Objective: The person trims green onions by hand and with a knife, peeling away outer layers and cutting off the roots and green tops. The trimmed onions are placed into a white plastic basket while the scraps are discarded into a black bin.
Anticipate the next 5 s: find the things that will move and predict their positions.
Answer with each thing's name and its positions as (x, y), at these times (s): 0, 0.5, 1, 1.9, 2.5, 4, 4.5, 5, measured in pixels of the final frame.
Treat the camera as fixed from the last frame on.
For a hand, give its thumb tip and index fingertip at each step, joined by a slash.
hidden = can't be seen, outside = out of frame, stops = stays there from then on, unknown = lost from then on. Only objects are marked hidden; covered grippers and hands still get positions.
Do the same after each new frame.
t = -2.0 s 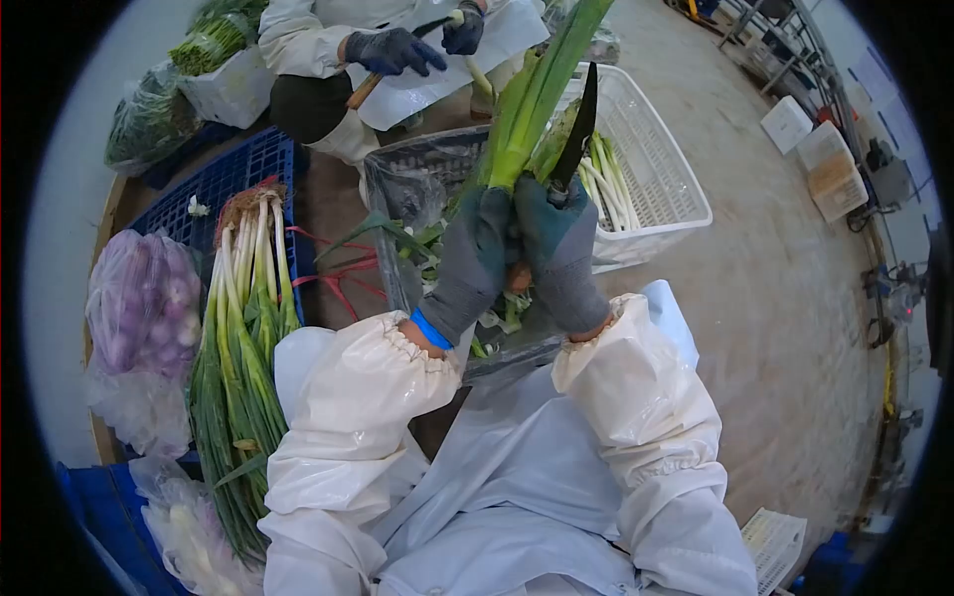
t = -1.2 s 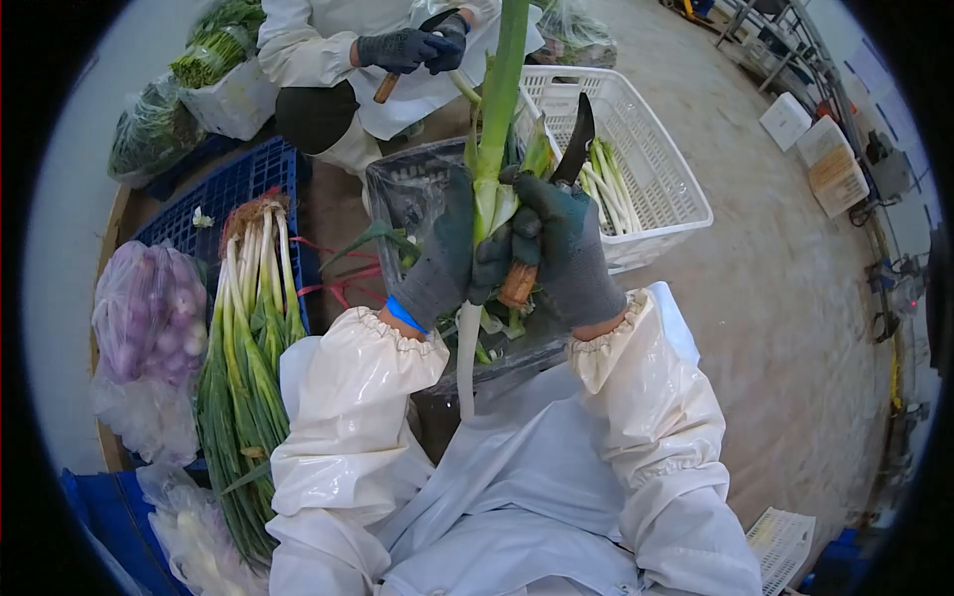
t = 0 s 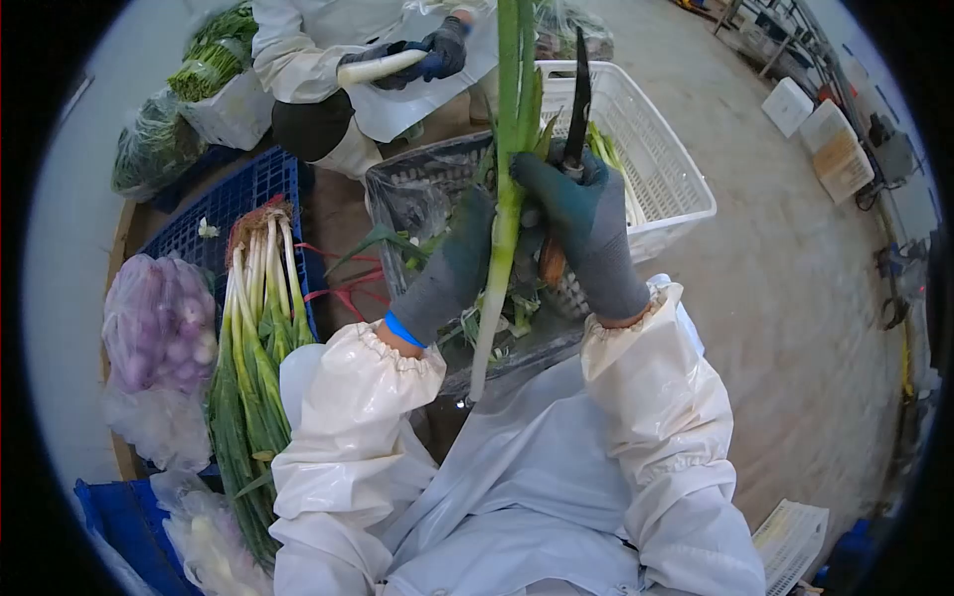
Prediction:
curved knife with wooden handle: (572, 156) (619, 159) (557, 158) (574, 176) (574, 151) (564, 159) (554, 162) (497, 211)
large green onion: (507, 201) (508, 190) (491, 175) (484, 185) (501, 195) (440, 184) (400, 156) (387, 217)
left hand: (469, 181)/(523, 206) (509, 212)/(505, 195) (485, 224)/(487, 184) (495, 200)/(508, 185) (478, 214)/(509, 218) (408, 144)/(462, 151) (408, 134)/(424, 124) (432, 203)/(423, 166)
right hand: (523, 159)/(522, 167) (586, 139)/(570, 137) (495, 192)/(514, 169) (533, 169)/(536, 169) (544, 151)/(521, 157) (529, 166)/(525, 159) (521, 183)/(515, 162) (483, 228)/(485, 231)

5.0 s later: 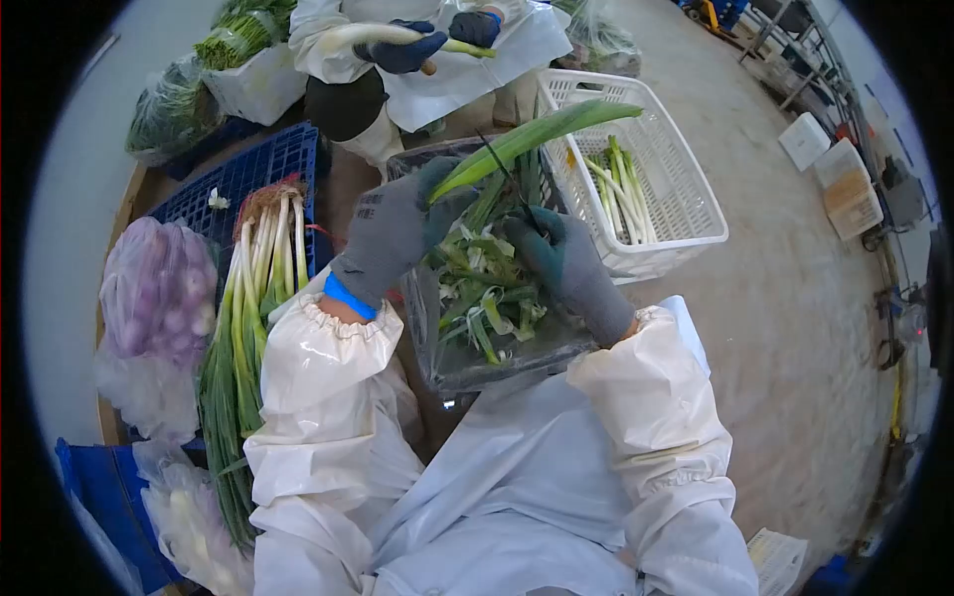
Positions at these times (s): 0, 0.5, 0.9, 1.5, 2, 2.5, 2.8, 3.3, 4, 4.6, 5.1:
curved knife with wooden handle: (528, 213) (516, 222) (519, 226) (480, 256) (497, 252) (508, 240) (504, 230) (497, 234) (551, 209) (556, 219) (587, 196)
large green onion: (417, 206) (399, 226) (341, 225) (337, 211) (383, 151) (397, 149) (394, 150) (396, 151) (440, 171) (504, 246) (506, 260)
left hand: (466, 197)/(460, 159) (463, 214)/(456, 181) (419, 176)/(409, 139) (211, 117)/(258, 131) (293, 127)/(351, 100) (374, 133)/(394, 124) (388, 154)/(406, 152) (380, 164)/(388, 157) (439, 173)/(450, 149) (520, 233)/(523, 222) (509, 206)/(526, 198)
right hand: (513, 228)/(513, 231) (502, 235)/(502, 246) (499, 240)/(496, 251) (454, 306)/(446, 282) (464, 270)/(475, 244) (482, 260)/(499, 236) (507, 245)/(515, 230) (503, 250)/(509, 226) (503, 228)/(507, 209) (527, 216)/(541, 200) (549, 193)/(543, 203)

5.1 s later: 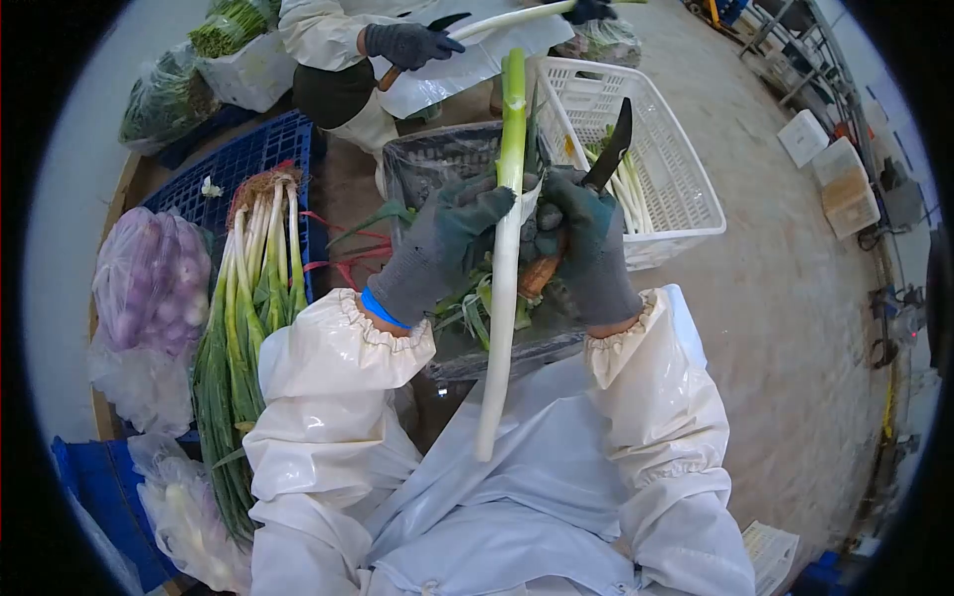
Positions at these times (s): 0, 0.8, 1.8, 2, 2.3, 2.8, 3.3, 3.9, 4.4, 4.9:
curved knife with wooden handle: (590, 183) (552, 200) (586, 183) (593, 186) (612, 168) (595, 186) (565, 182) (570, 185) (571, 182) (621, 164)
large green onion: (507, 246) (486, 242) (500, 240) (494, 241) (495, 237) (518, 227) (496, 233) (497, 247) (498, 244) (502, 234)
left hand: (512, 190)/(528, 183) (516, 219)/(507, 196) (519, 206)/(532, 204) (504, 197)/(518, 211) (499, 190)/(521, 206) (530, 212)/(538, 205) (518, 221)/(523, 189) (519, 216)/(535, 208) (530, 209)/(534, 226) (501, 173)/(534, 199)
right hand: (552, 179)/(545, 189) (517, 198)/(532, 165) (543, 192)/(541, 201) (555, 189)/(548, 198) (577, 157)/(585, 138) (546, 181)/(565, 143) (528, 194)/(542, 170) (536, 197)/(550, 185) (541, 205)/(546, 193) (578, 161)/(576, 154)

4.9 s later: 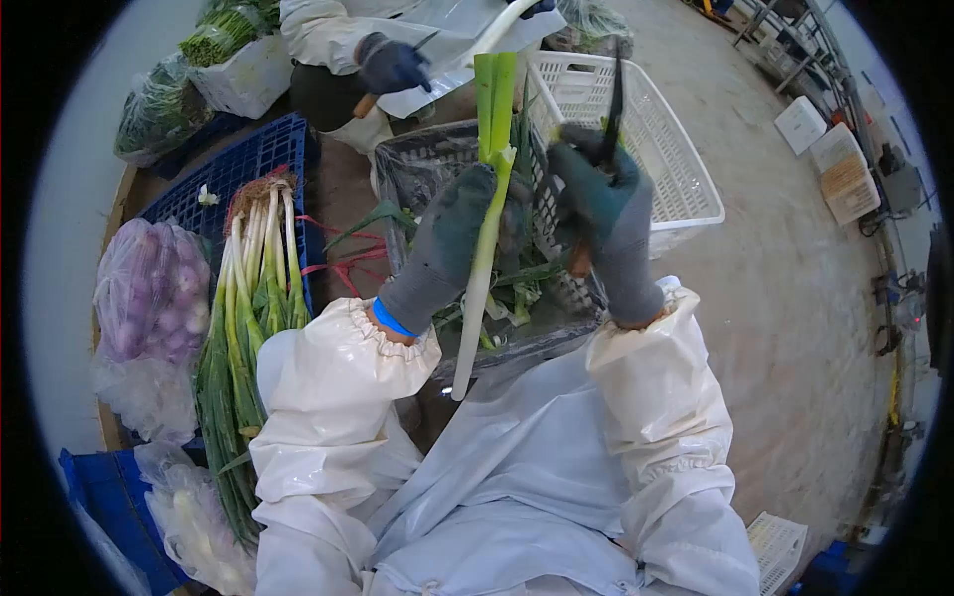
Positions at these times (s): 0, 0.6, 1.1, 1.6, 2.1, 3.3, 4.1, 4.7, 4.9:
curved knife with wooden handle: (607, 153) (565, 163) (596, 159) (500, 267) (689, 244) (508, 239) (478, 253) (456, 254) (460, 252)
large green onion: (487, 231) (499, 224) (499, 236) (369, 203) (536, 189) hidden hidden hidden hidden
pair of green onions with roots: hidden hidden hidden hidden hidden hidden (207, 366) (238, 322) (239, 310)
left hand: (483, 169)/(520, 193) (524, 200)/(517, 174) (487, 166)/(520, 242) (246, 104)/(272, 123) (209, 148)/(219, 160) (176, 196)/(189, 203) (198, 358)/(193, 345) (245, 298)/(237, 283) (248, 290)/(241, 283)
right hand: (562, 153)/(561, 145) (536, 177)/(534, 182) (559, 154)/(546, 170) (482, 308)/(476, 287) (684, 266)/(687, 242) (512, 257)/(505, 237) (477, 266)/(474, 246) (455, 272)/(453, 254) (463, 276)/(461, 252)

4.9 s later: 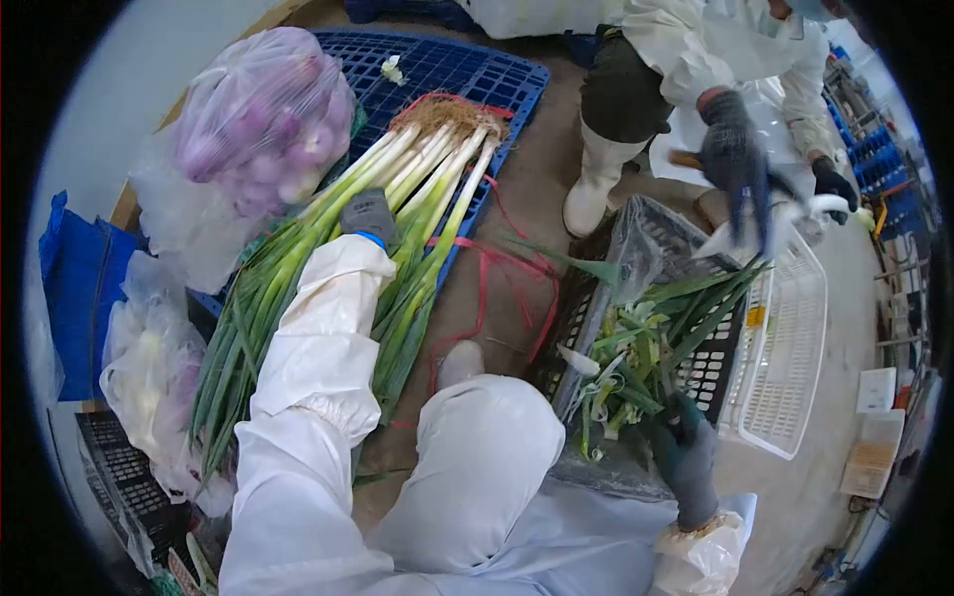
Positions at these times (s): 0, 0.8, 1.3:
curved knife with wooden handle: (669, 402) (705, 431) (826, 504)
pair of green onions with roots: (358, 223) (265, 142) hidden
left hand: (384, 212)/(380, 197) (293, 142)/(273, 131) unknown
right hand: (657, 427)/(669, 402) (688, 452)/(701, 425) (824, 496)/(827, 469)

